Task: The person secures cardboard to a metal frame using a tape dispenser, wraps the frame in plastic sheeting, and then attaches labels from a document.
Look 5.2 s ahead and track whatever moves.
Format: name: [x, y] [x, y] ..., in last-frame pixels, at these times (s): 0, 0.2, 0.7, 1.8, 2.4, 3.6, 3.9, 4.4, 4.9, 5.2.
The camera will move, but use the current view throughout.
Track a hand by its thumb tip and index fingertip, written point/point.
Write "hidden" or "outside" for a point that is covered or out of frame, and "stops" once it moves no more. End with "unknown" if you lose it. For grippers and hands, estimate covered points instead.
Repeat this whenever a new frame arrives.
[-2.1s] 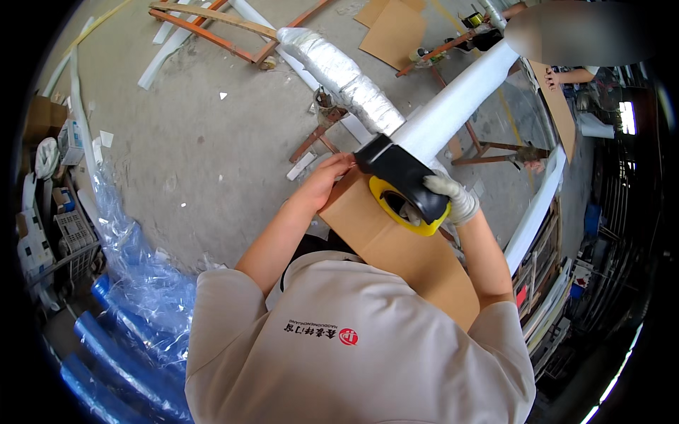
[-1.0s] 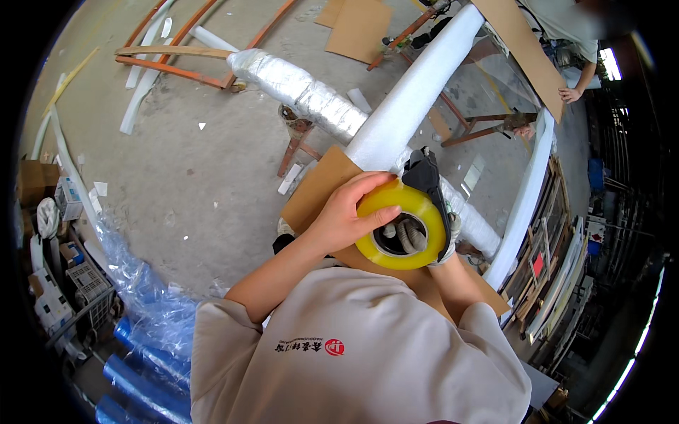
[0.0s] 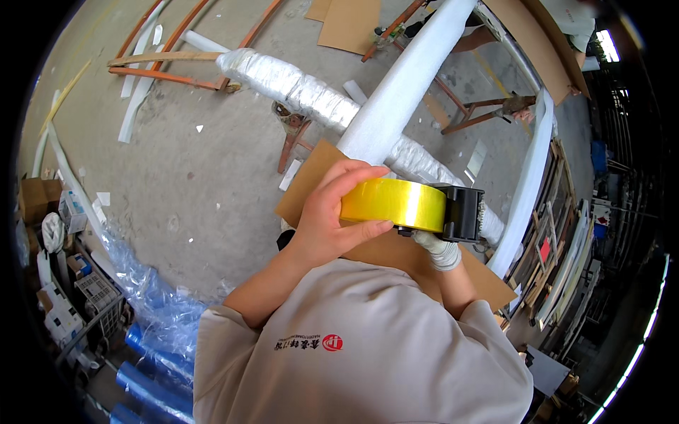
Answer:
black tape dispenser with yellow roll: [412, 208] [407, 215] [396, 220] [386, 231] [376, 233] [370, 227] [373, 229] [382, 215] [375, 222] [368, 222]
left hand: [386, 221]/[385, 175] [368, 210]/[380, 187] [361, 204]/[373, 198] [339, 219]/[336, 212] [333, 212]/[332, 211] [333, 209]/[332, 203] [334, 213]/[332, 210] [343, 204]/[340, 187] [341, 201]/[339, 197] [336, 201]/[334, 197]
right hand: [413, 235]/[421, 190] [409, 240]/[424, 193] [397, 238]/[407, 198] [391, 242]/[412, 213] [385, 243]/[401, 220] [378, 240]/[398, 216] [383, 239]/[399, 216] [386, 233]/[408, 200] [381, 236]/[405, 210] [383, 235]/[401, 210]

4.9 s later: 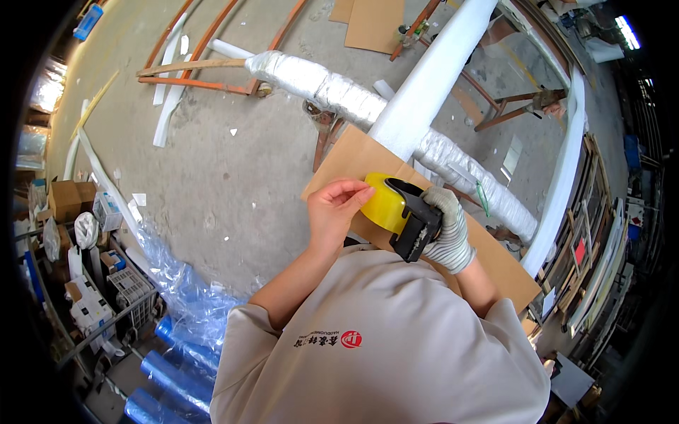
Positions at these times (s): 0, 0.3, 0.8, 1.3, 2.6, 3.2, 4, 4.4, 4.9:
black tape dispenser with yellow roll: [401, 213] [395, 214] [405, 215] [414, 203] [422, 205] [419, 207] [418, 205] [416, 205] [423, 204]
left hand: [368, 193]/[366, 189] [363, 193]/[361, 190] [371, 202]/[369, 198] [381, 193]/[374, 181] [399, 217]/[394, 190] [395, 212]/[388, 189] [397, 213]/[390, 194] [395, 212]/[387, 199] [398, 213]/[390, 195]
right hand: [408, 229]/[431, 201] [409, 227]/[426, 201] [415, 227]/[432, 199] [413, 225]/[439, 190] [423, 212]/[435, 196] [413, 220]/[432, 198] [411, 224]/[431, 198] [412, 221]/[434, 195] [424, 213]/[430, 199]

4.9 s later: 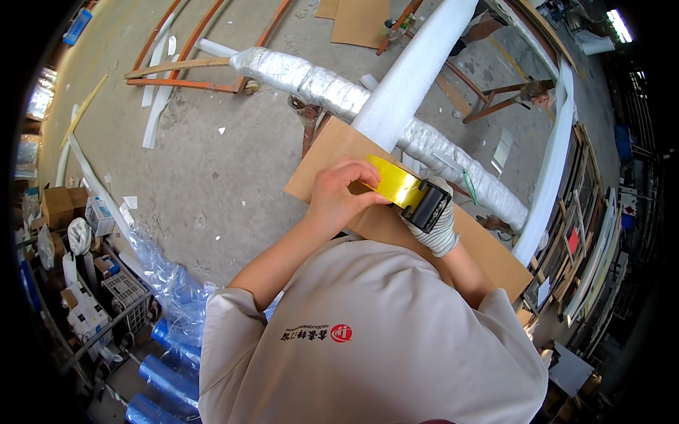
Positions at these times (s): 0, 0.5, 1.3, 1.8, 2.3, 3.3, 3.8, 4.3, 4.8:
black tape dispenser with yellow roll: [407, 191] [402, 188] [397, 200] [399, 192] [400, 187] [401, 176] [400, 178] [393, 184] [396, 204]
left hand: [382, 200]/[373, 182] [383, 196]/[372, 175] [364, 179]/[364, 172] [370, 192]/[368, 190] [373, 173]/[369, 166] [326, 165]/[320, 166] [384, 158]/[379, 148] [377, 154]/[372, 159] [362, 145]/[358, 154]
right hand: [409, 200]/[415, 186] [408, 199]/[415, 184] [396, 219]/[417, 191] [398, 210]/[420, 180] [399, 206]/[418, 177] [428, 196]/[417, 168] [442, 167]/[412, 166] [393, 219]/[408, 168] [423, 238]/[389, 215]

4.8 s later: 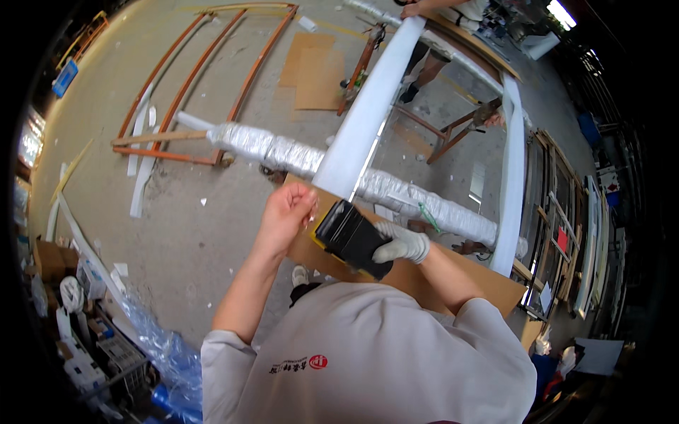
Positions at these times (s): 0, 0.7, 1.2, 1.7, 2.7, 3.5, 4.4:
black tape dispenser with yellow roll: [352, 238] [364, 217] [328, 198] [333, 198] [341, 198] [325, 191] [326, 190]
long folded brown cardboard sheet: [406, 276] [406, 276] [406, 276] [406, 276] [376, 251] [371, 246] [370, 253]
left hand: [315, 194]/[314, 202] [247, 152]/[241, 163] [211, 224]/[208, 220] [245, 249]/[246, 246] [285, 230]/[308, 241] [295, 214]/[309, 215] [318, 212]/[321, 211]
right hand: [380, 261]/[350, 251] [399, 223]/[370, 205] [346, 199]/[335, 185] [350, 200]/[340, 184] [364, 204]/[350, 196] [345, 197]/[332, 181] [348, 198]/[333, 192]

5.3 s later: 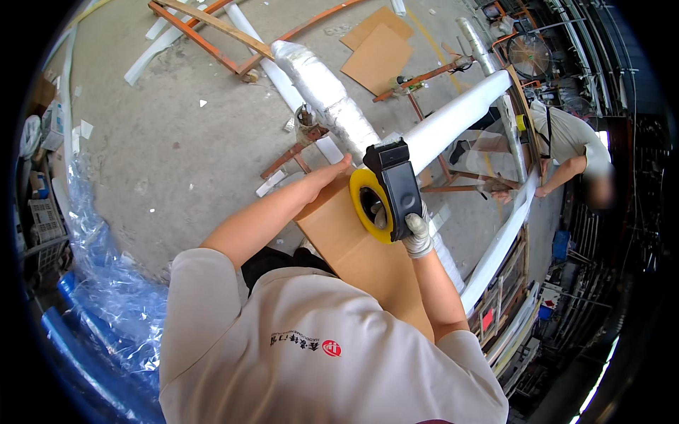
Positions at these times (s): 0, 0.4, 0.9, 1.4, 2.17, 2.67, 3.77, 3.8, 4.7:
black tape dispenser with yellow roll: [386, 192] [381, 182] [390, 175] [402, 176] [445, 253] [430, 276] [454, 268] [448, 265] [367, 210]
long folded brown cardboard sheet: [371, 259] [371, 259] [374, 259] [379, 267] [391, 282] [402, 293] [411, 280] [411, 280] [381, 281]
left hand: [347, 162]/[355, 178] [330, 162]/[335, 172] [332, 162]/[333, 167] [321, 173]/[326, 175] [325, 191]/[327, 175] [354, 256]/[378, 211] [410, 238]/[412, 241] [415, 232]/[417, 238] [315, 211]/[314, 212]
right hand: [410, 219]/[387, 194] [407, 188]/[386, 181] [394, 178]/[371, 174] [392, 183]/[368, 182] [411, 214]/[389, 218] [422, 260]/[409, 265] [460, 290]/[442, 264] [450, 291]/[437, 262] [372, 196]/[358, 211]

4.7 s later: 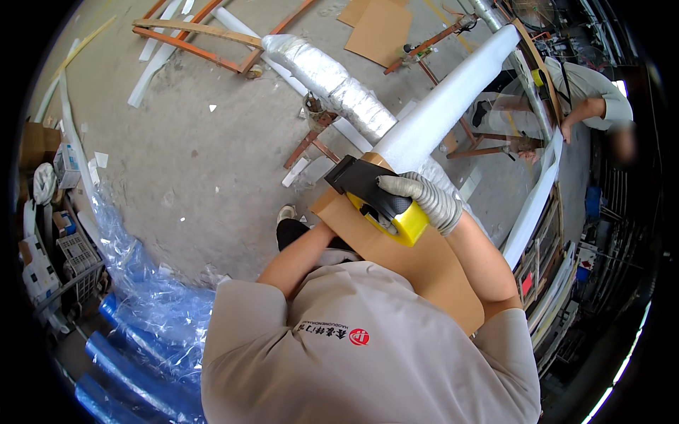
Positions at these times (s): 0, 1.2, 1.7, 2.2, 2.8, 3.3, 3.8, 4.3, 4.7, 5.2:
black tape dispenser with yellow roll: [378, 199] [409, 201] [419, 269] [422, 273] [507, 305] [508, 262] [511, 270] stops
long folded brown cardboard sheet: [414, 258] [412, 271] [431, 262] [398, 244] [434, 270] stops
green-handled knife: [457, 221] [457, 221] [457, 221] [457, 221] [457, 221] [457, 221] [500, 270] [474, 346] [464, 327] [456, 337]
left hand: [339, 196]/[338, 196] [360, 263]/[384, 227] [358, 148]/[360, 159] [345, 126]/[331, 121] [419, 315]/[452, 297] [445, 242]/[460, 237] [497, 264]/[499, 265] [444, 329]/[474, 316] [442, 324]/[471, 312] [441, 325]/[470, 311]
right hand: [385, 180]/[375, 196] [379, 233]/[394, 219] [394, 286]/[414, 282] [394, 291]/[410, 275] [491, 320]/[497, 306] [495, 270]/[509, 263] [503, 304]/[487, 299] [468, 347]/[467, 341] [452, 336]/[452, 329] [446, 342]/[450, 333]

